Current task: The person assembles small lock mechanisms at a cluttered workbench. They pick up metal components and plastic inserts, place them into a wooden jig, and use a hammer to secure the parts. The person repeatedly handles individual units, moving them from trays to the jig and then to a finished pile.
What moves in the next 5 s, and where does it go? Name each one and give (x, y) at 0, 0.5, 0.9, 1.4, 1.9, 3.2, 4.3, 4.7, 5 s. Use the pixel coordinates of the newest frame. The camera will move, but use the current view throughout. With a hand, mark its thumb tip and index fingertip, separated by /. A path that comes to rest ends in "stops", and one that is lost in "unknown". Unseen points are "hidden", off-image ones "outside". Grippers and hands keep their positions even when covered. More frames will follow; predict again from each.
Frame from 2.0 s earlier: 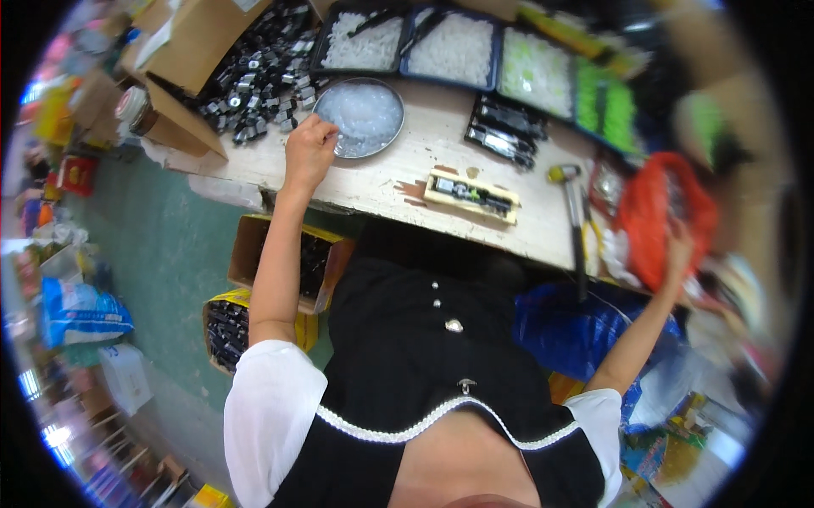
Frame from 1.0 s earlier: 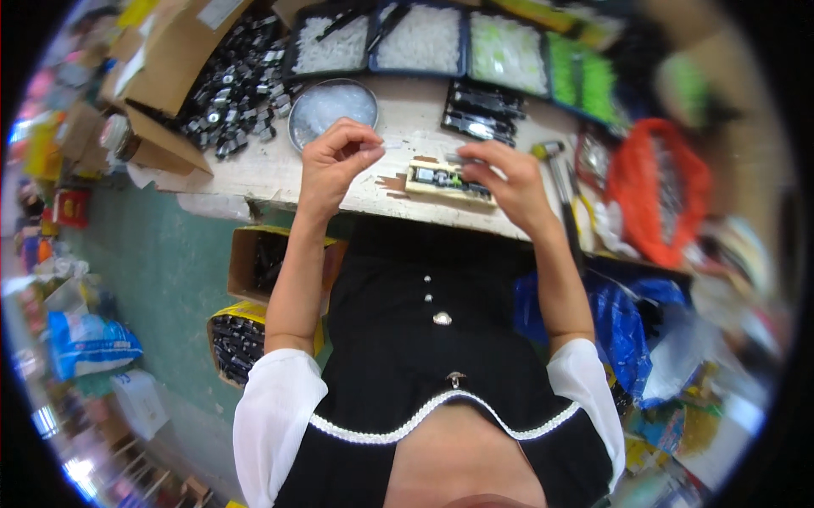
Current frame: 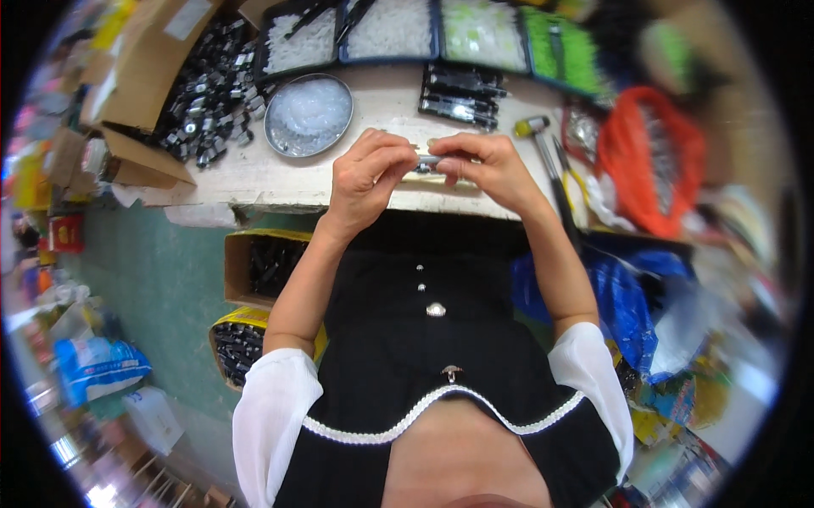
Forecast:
black housing cover: (557, 48) (557, 48) (557, 48) (557, 48) (557, 48) (557, 39) (434, 149) (419, 160) (419, 160)
slim metal bar: (432, 160) (449, 165) (456, 166) (454, 167) (454, 168) (453, 171) hidden hidden hidden
left hand: (409, 163)/(413, 157) (427, 171)/(432, 156) (432, 169)/(432, 152) (431, 171)/(433, 153) (432, 171)/(433, 153) (430, 173)/(432, 170) (410, 176)/(400, 142) (403, 173)/(399, 136) (405, 174)/(410, 137)
right hand: (440, 166)/(433, 153) (472, 172)/(470, 169) (482, 173)/(485, 171) (476, 172)/(479, 168) (473, 171)/(476, 168) (552, 48)/(565, 46) (443, 160)/(442, 136) (427, 175)/(421, 152) (434, 172)/(433, 148)

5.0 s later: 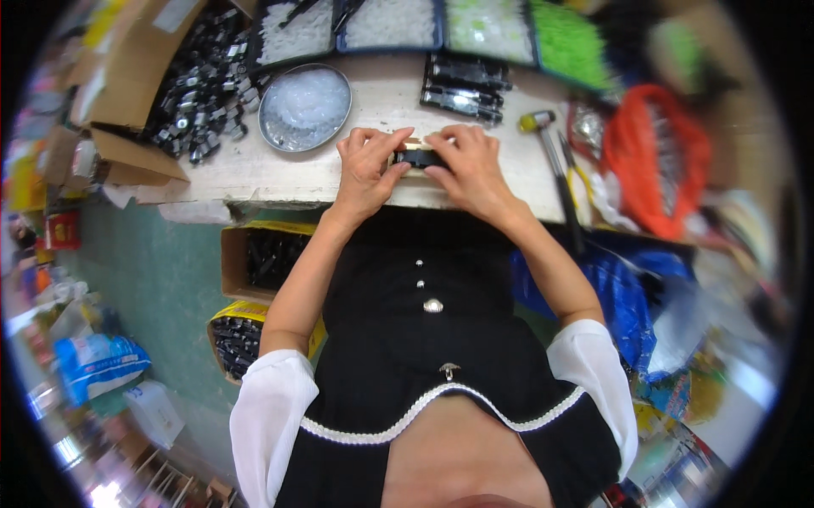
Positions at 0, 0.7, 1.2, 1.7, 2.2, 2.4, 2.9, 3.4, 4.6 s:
yellow-faced hammer: (558, 174) (544, 186) (531, 207) (540, 197) (502, 167) (487, 159) (506, 181) (547, 184) hidden
black mechanism housing: (422, 161) (422, 161) (422, 161) (422, 161) (422, 161) (422, 161) (422, 161) (460, 128) (464, 122)
black housing cover: (422, 157) (440, 162) (440, 162) (440, 162) (440, 162) (440, 162) (440, 162) (461, 125) (463, 121)
black mechanism housing: (347, 11) (347, 11) (347, 11) (347, 11) (347, 11) (347, 11) (347, 11) (347, 11) (366, 9)
left hand: (406, 168)/(412, 130) (395, 165)/(436, 158) (399, 163)/(439, 161) (404, 160)/(433, 143) (405, 164)/(414, 111) (397, 170)/(386, 118) (408, 174)/(408, 128) (439, 133)/(447, 122) (249, 136)/(246, 132)
right hand: (436, 166)/(435, 142) (519, 161)/(519, 150) (488, 174)/(496, 169) (497, 166)/(499, 159) (454, 143)/(454, 135) (441, 137)/(442, 134) (460, 158)/(463, 149) (536, 160)/(539, 143) outside

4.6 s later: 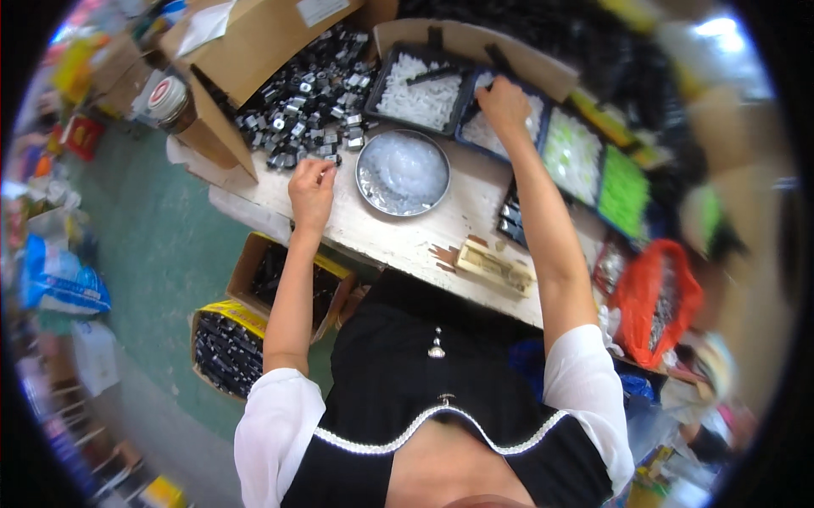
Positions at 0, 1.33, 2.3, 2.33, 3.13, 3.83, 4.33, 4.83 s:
black mechanism housing: (481, 102) (508, 278) (525, 284) (526, 283) (543, 294) stops
small silver motor: (331, 163) (340, 196) (468, 248) (469, 246) (465, 249) (465, 249) hidden hidden
small white gear: hidden hidden hidden hidden hidden (517, 148) (510, 256) (511, 263)
left hand: (337, 170)/(335, 164) (337, 188)/(342, 181) (467, 243)/(467, 238) (467, 242)/(467, 237) (490, 120)/(481, 111) (515, 154)/(519, 146) (510, 265)/(517, 235) (510, 270)/(519, 237)
right hand: (481, 90)/(494, 90) (499, 252)/(494, 244) (495, 249)/(490, 247) (496, 248)/(490, 247) (607, 266)/(606, 260) (613, 259)/(613, 255) (525, 254)/(525, 252) (522, 255)/(521, 255)

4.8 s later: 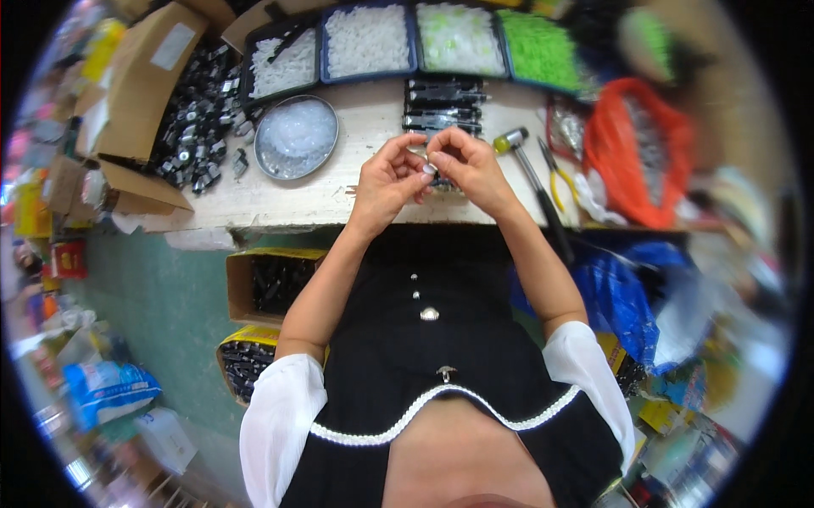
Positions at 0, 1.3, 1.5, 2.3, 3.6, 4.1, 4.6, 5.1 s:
left hand: (429, 177)/(425, 140) (428, 179)/(425, 145) (428, 177)/(426, 145) (417, 167)/(420, 154) (398, 177)/(403, 160) (446, 72)/(437, 66) (433, 50)/(435, 49) (454, 66)/(454, 57)
right hand: (432, 156)/(432, 156) (434, 160)/(434, 158) (436, 160)/(435, 159) (427, 164)/(429, 158) (418, 173)/(416, 170) (575, 138)/(573, 130) (569, 138)/(566, 131) (561, 129)/(558, 122)

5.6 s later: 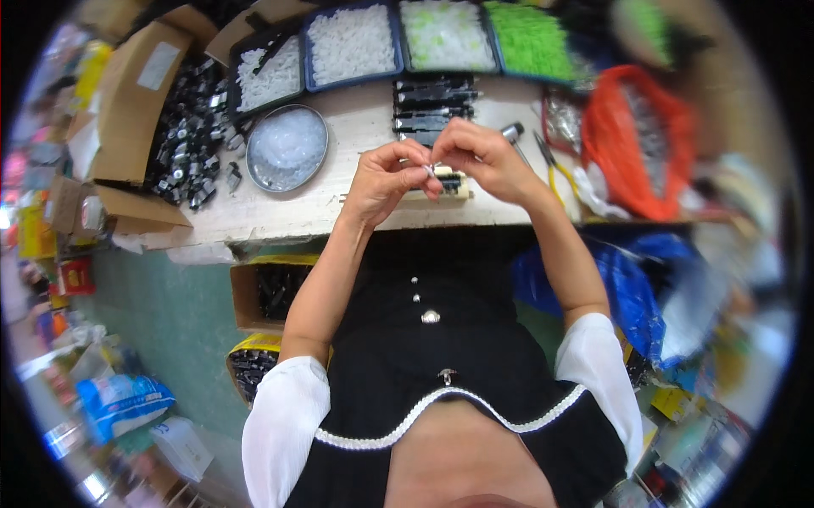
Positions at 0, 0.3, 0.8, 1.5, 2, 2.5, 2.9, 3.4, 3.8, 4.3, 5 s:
small white gear: (430, 171) (426, 176) (410, 165) (409, 180) hidden hidden hidden hidden hidden hidden hidden
thin metal axle: (432, 165) (429, 169) (411, 164) hidden hidden hidden hidden hidden hidden hidden hidden
small green gear: hidden hidden hidden hidden hidden hidden hidden (513, 82) (457, 142) (442, 147) (416, 154)
thin metal axle: hidden hidden hidden hidden hidden hidden hidden (543, 110) (468, 134) (448, 137) (422, 149)
left hand: (424, 171)/(424, 164) (422, 179)/(423, 174) (407, 169)/(410, 162) (407, 194)/(405, 175) (405, 190)/(403, 183) (504, 54)/(504, 50) (498, 50)/(496, 44) (505, 81)/(506, 77) (446, 144)/(450, 134) (435, 150)/(434, 142) (408, 159)/(410, 150)
right hand: (444, 162)/(441, 160) (434, 168)/(428, 163) (419, 166)/(421, 158) (420, 189)/(418, 184) (453, 165)/(451, 159) (557, 132)/(556, 131) (559, 133)/(556, 129) (546, 113)/(549, 110) (472, 114)/(473, 113) (452, 109)/(454, 112) (429, 141)/(433, 137)

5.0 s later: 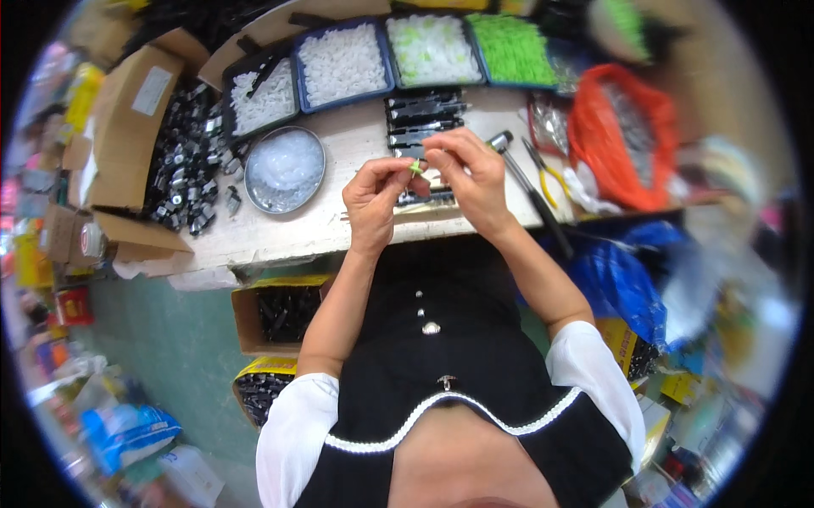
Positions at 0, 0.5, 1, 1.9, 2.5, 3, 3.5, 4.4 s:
small green gear: (416, 168) (415, 175) (410, 194) stops
white plastic sleeve: hidden hidden hidden hidden hidden (276, 85) (262, 138) (309, 188)
slim metal bar: hidden hidden hidden hidden hidden hidden (655, 125) (453, 166)
left hand: (407, 173)/(408, 164) (395, 180)/(394, 170) (406, 202)/(405, 198) (413, 200)/(407, 189) (325, 124)/(315, 112) (279, 77)/(275, 72) (251, 146)/(252, 137) (301, 191)/(299, 180)
right hand: (427, 155)/(430, 150) (426, 183)/(430, 178) (424, 193)/(425, 190) (492, 134)/(492, 126) (628, 137)/(636, 117) (643, 126)/(649, 121) (648, 122)/(653, 113) (457, 174)/(453, 160)

